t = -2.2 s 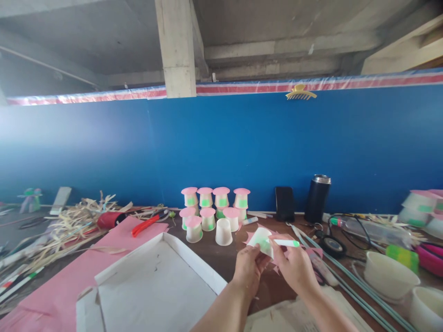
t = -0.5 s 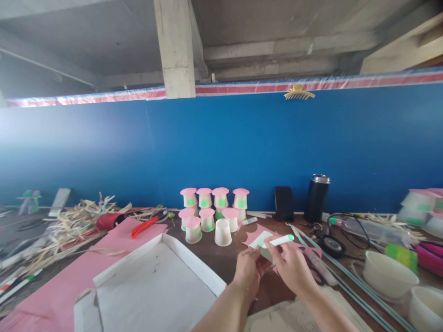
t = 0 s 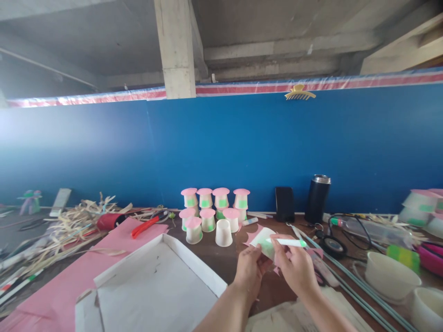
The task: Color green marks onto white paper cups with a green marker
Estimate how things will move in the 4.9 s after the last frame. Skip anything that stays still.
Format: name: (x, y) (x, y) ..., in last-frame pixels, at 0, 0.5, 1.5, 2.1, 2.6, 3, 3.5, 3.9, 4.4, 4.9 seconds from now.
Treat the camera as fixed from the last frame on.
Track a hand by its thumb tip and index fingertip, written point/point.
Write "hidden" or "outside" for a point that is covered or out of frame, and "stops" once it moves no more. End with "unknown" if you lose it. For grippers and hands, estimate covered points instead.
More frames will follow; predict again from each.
white paper cup with green marks: (264, 241) (262, 238) (259, 237) (260, 238) (260, 238) (258, 237) (259, 237) (258, 236) stops
green marker with white barrel: (289, 243) (292, 242) (275, 248) (285, 241) (284, 243) (293, 241) (283, 244) (277, 245) stops
left hand: (262, 243)/(267, 243) (258, 240)/(263, 239) (258, 241)/(261, 241) (258, 241)/(262, 241) (258, 242)/(261, 241) (255, 240)/(257, 239) (256, 240)/(260, 239) (256, 240)/(260, 242) stops
right hand: (275, 242)/(272, 240) (277, 240)/(274, 238) (267, 246)/(264, 244) (272, 243)/(270, 241) (271, 244)/(270, 241) (277, 241)/(275, 238) (271, 246)/(269, 243) (268, 247)/(266, 245) stops

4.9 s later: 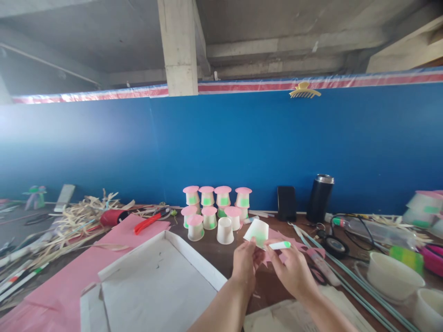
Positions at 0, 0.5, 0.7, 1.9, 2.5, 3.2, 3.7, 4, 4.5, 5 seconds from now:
green marker with white barrel: (278, 245) (301, 238) (300, 238) (298, 243) (298, 244) (293, 240) (285, 241) (284, 242) (283, 242) (279, 240)
left hand: (256, 238)/(259, 242) (254, 238)/(258, 240) (254, 237)/(257, 239) (256, 237)/(258, 235) (263, 240)/(263, 235) stops
right hand: (271, 248)/(267, 244) (285, 236)/(283, 233) (283, 238)/(282, 234) (281, 241)/(279, 234) (281, 239)/(277, 232) (278, 240)/(276, 235) (272, 242)/(271, 240) (272, 243)/(270, 239) (272, 242)/(269, 239) (268, 244)/(269, 243)

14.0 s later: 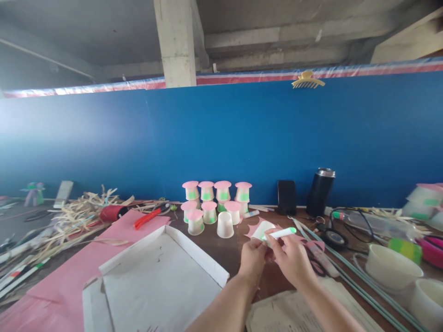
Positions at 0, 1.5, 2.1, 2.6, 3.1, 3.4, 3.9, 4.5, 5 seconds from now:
green marker with white barrel: (280, 233) (288, 233) (282, 232) (288, 231) (285, 233) (287, 232) (286, 232) (297, 229) (295, 229)
right hand: (271, 236)/(269, 235) (275, 233)/(273, 231) (272, 235)/(270, 234) (275, 234)/(274, 232) (274, 234)/(271, 231) (274, 234)/(272, 232) (274, 235)/(272, 233) (280, 229)/(281, 229) (279, 230)/(281, 230)

